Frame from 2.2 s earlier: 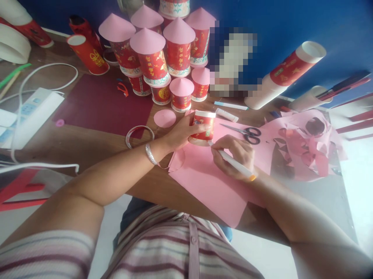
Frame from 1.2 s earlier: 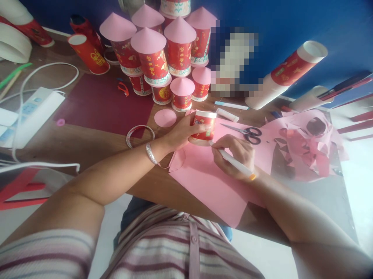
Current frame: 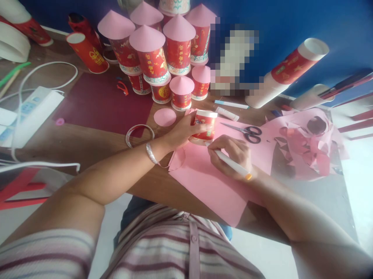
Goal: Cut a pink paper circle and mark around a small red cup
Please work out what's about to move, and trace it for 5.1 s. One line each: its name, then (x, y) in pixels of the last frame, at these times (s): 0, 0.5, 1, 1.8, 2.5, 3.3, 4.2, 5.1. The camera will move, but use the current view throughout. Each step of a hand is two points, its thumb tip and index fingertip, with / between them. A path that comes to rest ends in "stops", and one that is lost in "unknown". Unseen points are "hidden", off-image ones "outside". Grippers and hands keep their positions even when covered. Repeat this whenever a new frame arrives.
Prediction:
right hand: (212, 147)/(210, 152) (212, 146)/(209, 150) (214, 145)/(210, 148) (215, 144)/(213, 149) stops

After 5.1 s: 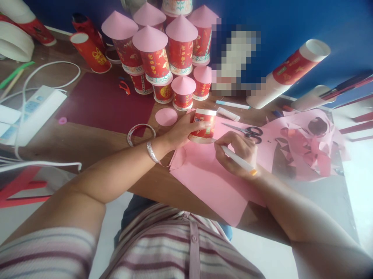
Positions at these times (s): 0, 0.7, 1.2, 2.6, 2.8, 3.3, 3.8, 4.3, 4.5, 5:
white marker with orange end: (236, 157) (235, 160) (235, 160) (233, 160) (232, 159) (243, 154) (238, 161) (237, 161) (237, 160) (236, 163)
left hand: (216, 123)/(209, 123) (216, 123)/(207, 124) (216, 123)/(210, 122) (216, 125)/(210, 122) (216, 125)/(210, 122) (216, 122)/(211, 123) (211, 116)/(213, 117) (218, 121)/(212, 122) (218, 122)/(213, 122) (210, 116)/(212, 118)
right hand: (220, 143)/(216, 148) (218, 144)/(217, 151) (217, 144)/(215, 150) (213, 148)/(212, 153) (212, 148)/(212, 153) (221, 146)/(221, 150) (217, 152)/(214, 156) (216, 149)/(215, 154) stops

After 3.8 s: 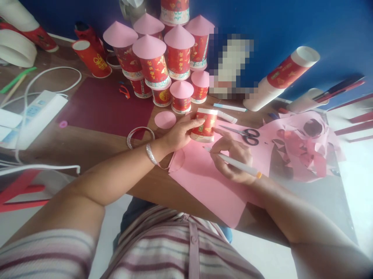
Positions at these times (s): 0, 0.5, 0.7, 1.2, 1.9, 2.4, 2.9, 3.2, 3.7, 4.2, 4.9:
small red paper cup: (204, 125) (202, 127) (202, 127) (201, 125) (199, 122) (199, 123) (200, 123) (205, 118) (211, 116) (209, 117) (202, 118)
white marker with orange end: (235, 163) (234, 162) (234, 161) (233, 164) (231, 169) (233, 163) (224, 150) (229, 145) (235, 137) (232, 142) (231, 159)
left hand: (208, 119)/(210, 120) (215, 124)/(209, 125) (215, 124)/(210, 125) (207, 119)/(209, 121) (197, 115)/(205, 112) (209, 116)/(206, 118) (207, 115)/(205, 116) (197, 105)/(207, 109) (197, 110)/(200, 112) (199, 108)/(205, 110) (207, 116)/(209, 111)
right hand: (214, 154)/(212, 158) (213, 151)/(213, 156) (215, 147)/(212, 153) (213, 149)/(212, 155) (211, 155)/(211, 160) (215, 148)/(210, 150) (213, 139)/(211, 143) (220, 134)/(217, 138) (226, 132)/(223, 132) (224, 133)/(221, 135) (216, 153)/(210, 135)

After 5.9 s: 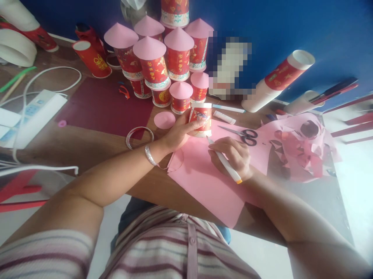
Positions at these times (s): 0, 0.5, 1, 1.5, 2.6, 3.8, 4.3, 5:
small red paper cup: (200, 120) (201, 120) (201, 121) (200, 121) (198, 123) (203, 134) (206, 140) (206, 140)
white marker with orange end: (225, 162) (233, 158) (233, 159) (228, 153) (227, 163) (239, 132) (234, 122) (236, 119)
orange marker cap: hidden hidden hidden hidden hidden hidden (209, 119) (206, 111)
left hand: (206, 119)/(207, 113) (207, 119)/(209, 115) (208, 121)/(210, 115) (208, 120)/(206, 117) (208, 118)/(207, 120) (213, 138)/(211, 118) (205, 120)/(210, 116) (208, 115)/(211, 113)
right hand: (212, 147)/(209, 149) (213, 146)/(214, 148) (213, 147)/(212, 149) (215, 141)/(211, 141) (209, 148)/(210, 152) (236, 126)/(224, 118) (231, 118)/(226, 119) (233, 116)/(234, 121)

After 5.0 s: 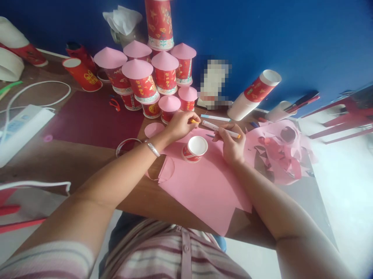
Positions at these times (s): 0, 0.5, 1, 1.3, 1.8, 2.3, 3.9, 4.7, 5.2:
white marker with orange end: (221, 129) (225, 129) (224, 129) (223, 129) (219, 136) stops
orange marker cap: (195, 122) (201, 121) (201, 121) (198, 122) (198, 129) (200, 131) hidden hidden hidden
white marker with teal end: (216, 118) (216, 118) (216, 118) (216, 118) (216, 118) (216, 118) (214, 118) (218, 123) (239, 117)
light blue marker cap: (205, 115) (205, 115) (205, 115) (205, 115) (205, 115) (205, 115) (205, 115) (202, 124) (197, 128)
left hand: (197, 125)/(199, 123) (205, 117)/(202, 122) (205, 117)/(201, 121) (199, 126)/(200, 125) (199, 130)/(197, 131) (199, 131)/(196, 133) (200, 128)/(199, 129) (203, 126)/(203, 124) (201, 128)/(197, 130)
right hand: (218, 127)/(220, 131) (220, 126)/(221, 130) (223, 125)/(224, 129) (223, 125)/(223, 130) (213, 133)/(215, 135) (211, 133)/(212, 136) (220, 114)/(216, 113) (222, 122)/(224, 123) (258, 105)/(241, 118)

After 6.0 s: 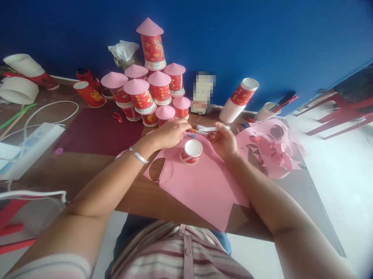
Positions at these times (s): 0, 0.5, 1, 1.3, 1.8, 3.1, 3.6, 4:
small red paper cup: (191, 151) (191, 151) (191, 151) (191, 151) (191, 151) (183, 138) stops
white marker with teal end: (212, 129) (211, 129) (211, 128) (210, 128) (211, 129) (209, 148) (202, 168) (202, 165)
left hand: (180, 132)/(189, 134) (169, 96)/(161, 107) (169, 111)/(164, 117) (164, 141)/(162, 143) (182, 135)/(183, 125) (184, 129)/(190, 135) (186, 131)/(189, 132) (185, 129)/(188, 129)
right hand: (215, 122)/(215, 129) (214, 125)/(210, 126) (214, 125)/(209, 127) (213, 126)/(208, 127) (216, 124)/(207, 126) (204, 145)/(200, 148) (190, 163)/(188, 164) (192, 158)/(190, 161)

